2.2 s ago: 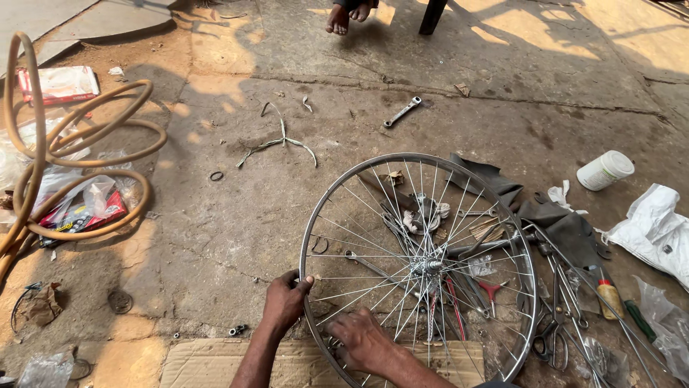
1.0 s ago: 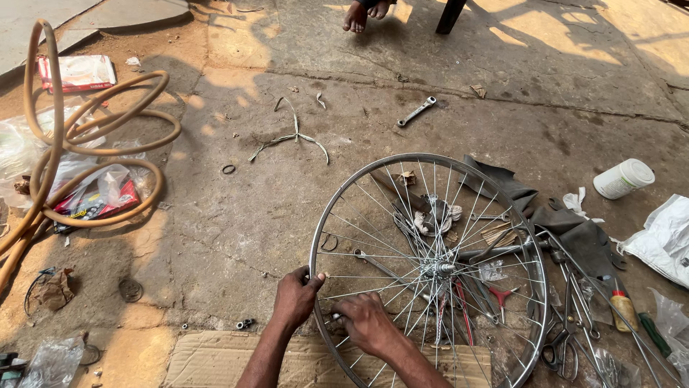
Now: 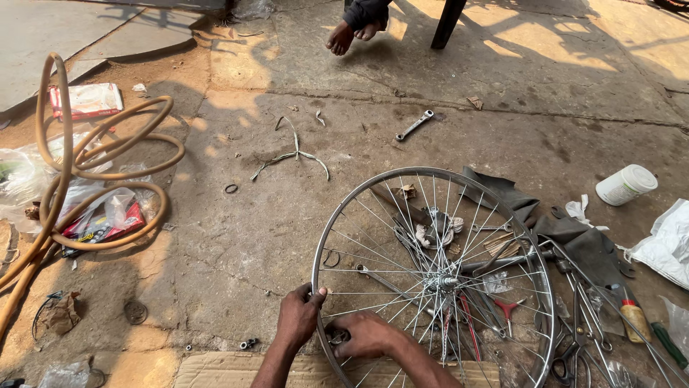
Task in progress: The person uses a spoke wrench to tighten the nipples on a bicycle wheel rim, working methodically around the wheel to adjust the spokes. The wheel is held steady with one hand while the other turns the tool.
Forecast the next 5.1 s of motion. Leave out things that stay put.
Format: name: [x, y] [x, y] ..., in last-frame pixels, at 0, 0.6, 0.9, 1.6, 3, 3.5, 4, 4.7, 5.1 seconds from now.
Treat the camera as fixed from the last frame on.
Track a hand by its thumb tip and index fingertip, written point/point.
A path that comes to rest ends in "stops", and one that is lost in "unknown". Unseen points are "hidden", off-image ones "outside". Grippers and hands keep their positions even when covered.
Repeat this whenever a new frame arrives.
small round metal spoke wrench: [337, 336] [341, 333] [333, 342] [335, 347] [358, 330] [341, 338] [341, 341] [345, 342] [340, 346]
left hand: [324, 290]/[318, 296] [325, 292]/[320, 299] [325, 292]/[318, 297] [325, 293]/[318, 301] [327, 299]/[319, 316] [321, 285]/[318, 304] [325, 288]/[319, 308] stops
right hand: [348, 346]/[340, 336] [350, 342]/[351, 337] [350, 344]/[348, 340] [353, 343]/[349, 343] [366, 340]/[361, 336] [349, 344]/[348, 339] [349, 354]/[349, 349] [356, 344]/[351, 337] [351, 352]/[350, 346]

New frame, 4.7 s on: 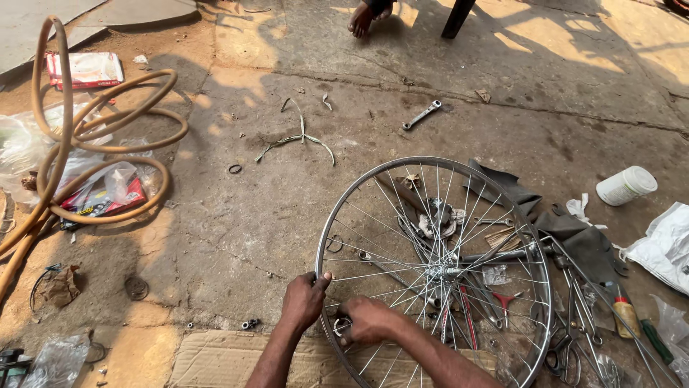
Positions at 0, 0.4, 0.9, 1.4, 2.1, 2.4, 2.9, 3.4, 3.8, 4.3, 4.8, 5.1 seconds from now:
small round metal spoke wrench: [341, 327] [337, 330] [335, 330] [334, 319] [349, 294] [360, 331] [346, 347] [344, 350] [351, 342] [338, 322] stops
left hand: [328, 271]/[323, 290] [327, 272]/[321, 293] [326, 272]/[320, 290] [327, 273]/[322, 291] [325, 272]/[319, 274] [317, 267]/[316, 272] [317, 272]/[313, 273] [322, 272]/[318, 273] [322, 271]/[318, 274] [322, 270]/[322, 279] stops
right hand: [352, 328]/[348, 322] [348, 336]/[347, 331] [354, 327]/[351, 325] [355, 319]/[348, 326] [359, 301]/[353, 293] [382, 330]/[365, 327] [346, 353]/[346, 343] [368, 348]/[357, 336] [357, 347]/[357, 347] [344, 322]/[337, 317] [337, 339]/[335, 325] [338, 343]/[331, 318]

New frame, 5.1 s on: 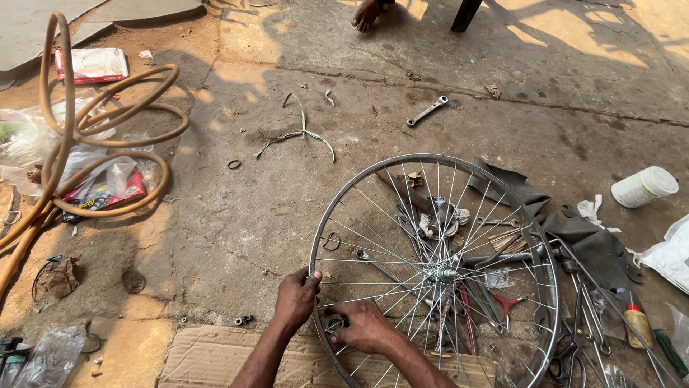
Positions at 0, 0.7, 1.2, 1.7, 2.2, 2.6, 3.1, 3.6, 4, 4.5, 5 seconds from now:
small round metal spoke wrench: [335, 323] [344, 316] [336, 321] [326, 322] [349, 301] [324, 309] [326, 315] [325, 316] [330, 313] [332, 318] [324, 318]
right hand: [335, 342]/[329, 316] [356, 320]/[348, 311] [339, 326]/[343, 324] [339, 328]/[338, 331] [355, 310]/[353, 301] [331, 317]/[329, 314] [347, 317]/[339, 311] [350, 312]/[337, 309] [334, 325]/[332, 314] [334, 330]/[327, 312] [343, 321]/[334, 313]

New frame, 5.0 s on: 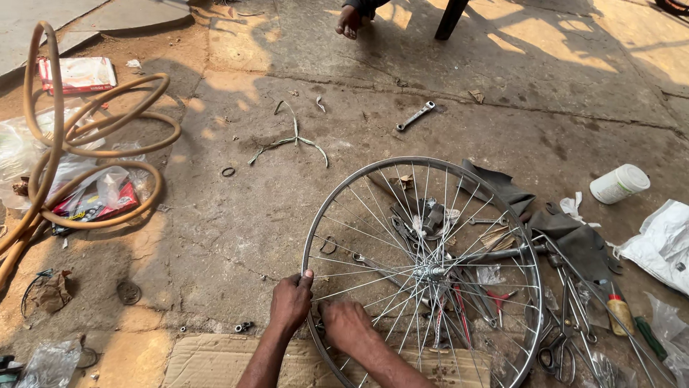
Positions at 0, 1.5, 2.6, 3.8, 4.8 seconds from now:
small round metal spoke wrench: [321, 322] [331, 315] [324, 323] [320, 312] [326, 309]

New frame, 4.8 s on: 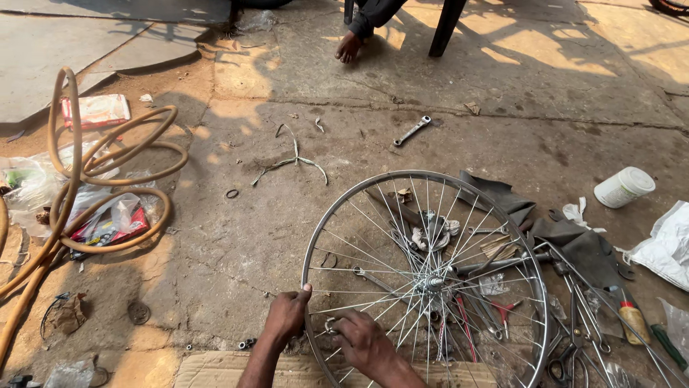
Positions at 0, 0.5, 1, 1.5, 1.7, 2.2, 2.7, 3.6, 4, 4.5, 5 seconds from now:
small round metal spoke wrench: [332, 325] [326, 332] [328, 333] [346, 330] [336, 334] [336, 342] [337, 342] [339, 341] [343, 337] [344, 345] [345, 353]
left hand: [309, 286]/[307, 315] [308, 284]/[309, 310] [312, 284]/[314, 307] [317, 288]/[317, 305] [318, 286]/[317, 304] [319, 290]/[318, 309] [312, 283]/[316, 307] [315, 284]/[318, 311] [319, 283]/[321, 309] [316, 286]/[320, 308] [325, 296]/[321, 310]
right hand: [341, 332]/[336, 328] [330, 337]/[331, 333] [339, 335]/[335, 328] [360, 326]/[349, 327] [342, 334]/[335, 326] [350, 346]/[336, 327] [338, 341]/[334, 339] [360, 334]/[345, 339] [351, 347]/[343, 331] [349, 343]/[338, 330] [363, 343]/[348, 342]

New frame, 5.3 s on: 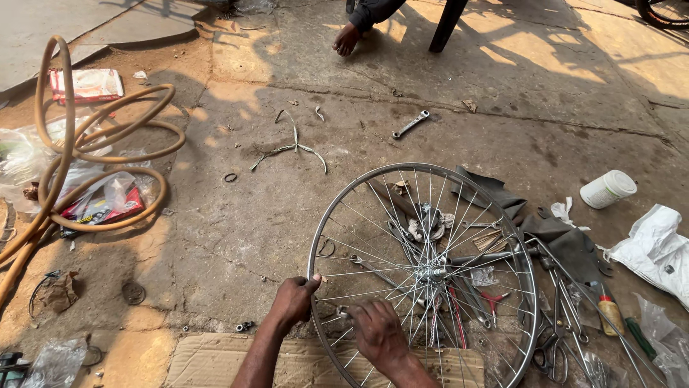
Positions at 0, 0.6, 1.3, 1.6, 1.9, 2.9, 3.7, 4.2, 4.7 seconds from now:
small round metal spoke wrench: [342, 311] [333, 323] [333, 322] [329, 323] [333, 323] [333, 334] [330, 334] [323, 337] [330, 334]
right hand: [358, 321]/[350, 314] [333, 333]/[334, 327] [336, 317]/[335, 310] [333, 323]/[336, 323] [337, 330]/[336, 317] [348, 339]/[343, 328] [332, 345]/[336, 321] [339, 334]/[335, 328] [342, 336]/[336, 333]

